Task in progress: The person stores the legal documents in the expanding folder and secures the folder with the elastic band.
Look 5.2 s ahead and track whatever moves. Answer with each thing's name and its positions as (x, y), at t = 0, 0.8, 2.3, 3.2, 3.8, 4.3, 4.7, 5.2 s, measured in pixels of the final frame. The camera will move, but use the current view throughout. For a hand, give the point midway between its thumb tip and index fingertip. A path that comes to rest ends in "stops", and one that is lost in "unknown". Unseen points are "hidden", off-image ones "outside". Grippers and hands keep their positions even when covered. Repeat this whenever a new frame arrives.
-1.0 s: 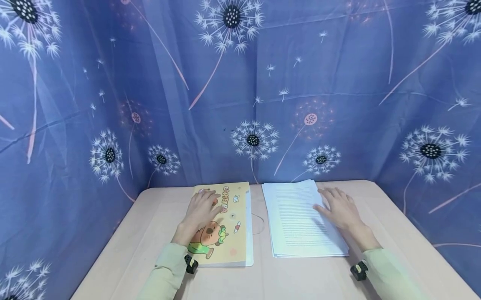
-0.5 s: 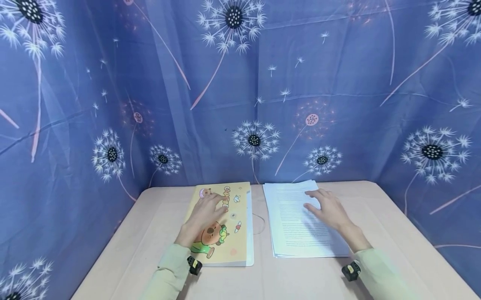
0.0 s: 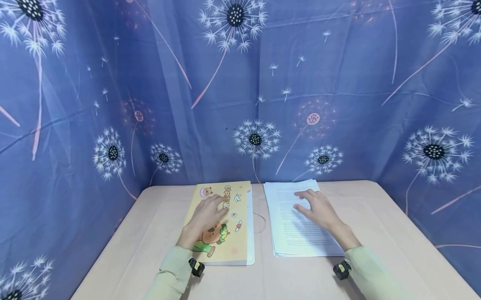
left hand: (231, 204) (231, 209) (240, 214) (246, 219) (248, 223) (252, 227) (255, 231) (253, 232)
right hand: (297, 200) (285, 205) (266, 214) (256, 221) (253, 227) stops

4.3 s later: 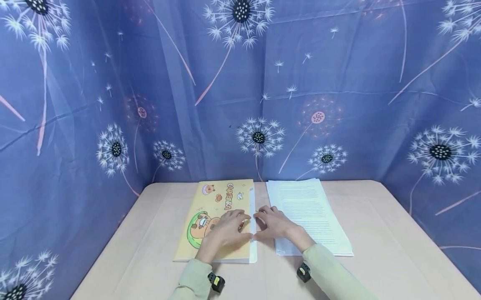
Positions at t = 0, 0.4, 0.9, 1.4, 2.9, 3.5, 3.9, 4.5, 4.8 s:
left hand: (255, 226) (258, 230) (256, 230) (246, 216) (225, 194) (214, 188) (204, 187) stops

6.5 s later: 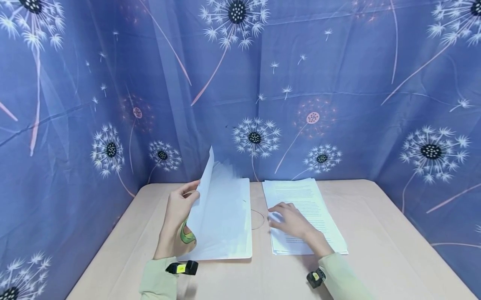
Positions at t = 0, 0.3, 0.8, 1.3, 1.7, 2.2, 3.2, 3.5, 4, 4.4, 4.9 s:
right hand: (272, 216) (278, 215) (290, 213) (301, 212) (310, 211) (317, 212) (328, 215) (329, 216) (334, 213) (335, 210) (336, 205)

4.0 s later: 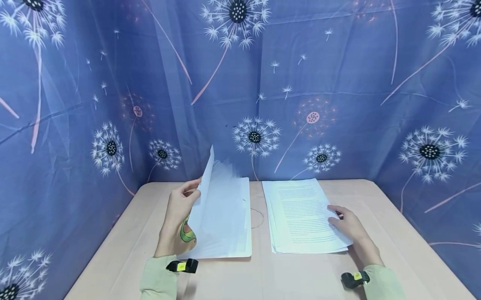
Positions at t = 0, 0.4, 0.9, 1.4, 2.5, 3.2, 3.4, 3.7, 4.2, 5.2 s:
white printed document: (301, 213) (302, 212) (302, 210) (305, 206) (302, 193) (296, 186) (294, 182) (290, 179) (282, 175) (260, 169)
right hand: (333, 212) (334, 209) (335, 204) (336, 200) (336, 190) (329, 183) (328, 180) (324, 176) (316, 170) (292, 162)

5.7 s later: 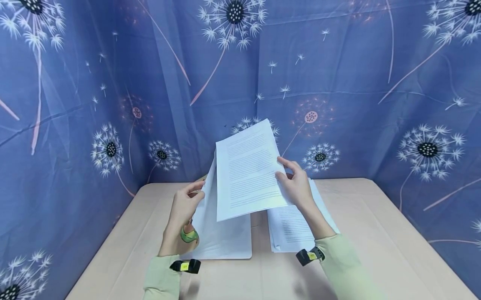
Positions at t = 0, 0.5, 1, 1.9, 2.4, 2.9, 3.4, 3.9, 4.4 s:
white printed document: (250, 172) (244, 177) (240, 185) (231, 192) (225, 195) (222, 196) (219, 197) (216, 199) (214, 200)
right hand: (279, 164) (274, 170) (267, 176) (252, 184) (245, 186) (240, 188) (234, 190) (228, 193) (222, 198)

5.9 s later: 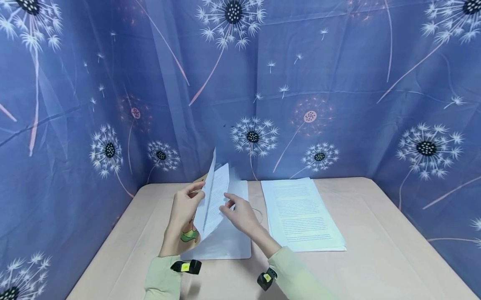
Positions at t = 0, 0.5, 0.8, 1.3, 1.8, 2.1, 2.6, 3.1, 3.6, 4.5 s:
right hand: (225, 200) (235, 198) (244, 199) (259, 199) (271, 200) (279, 201) (288, 202) (298, 205) (304, 208) (316, 208)

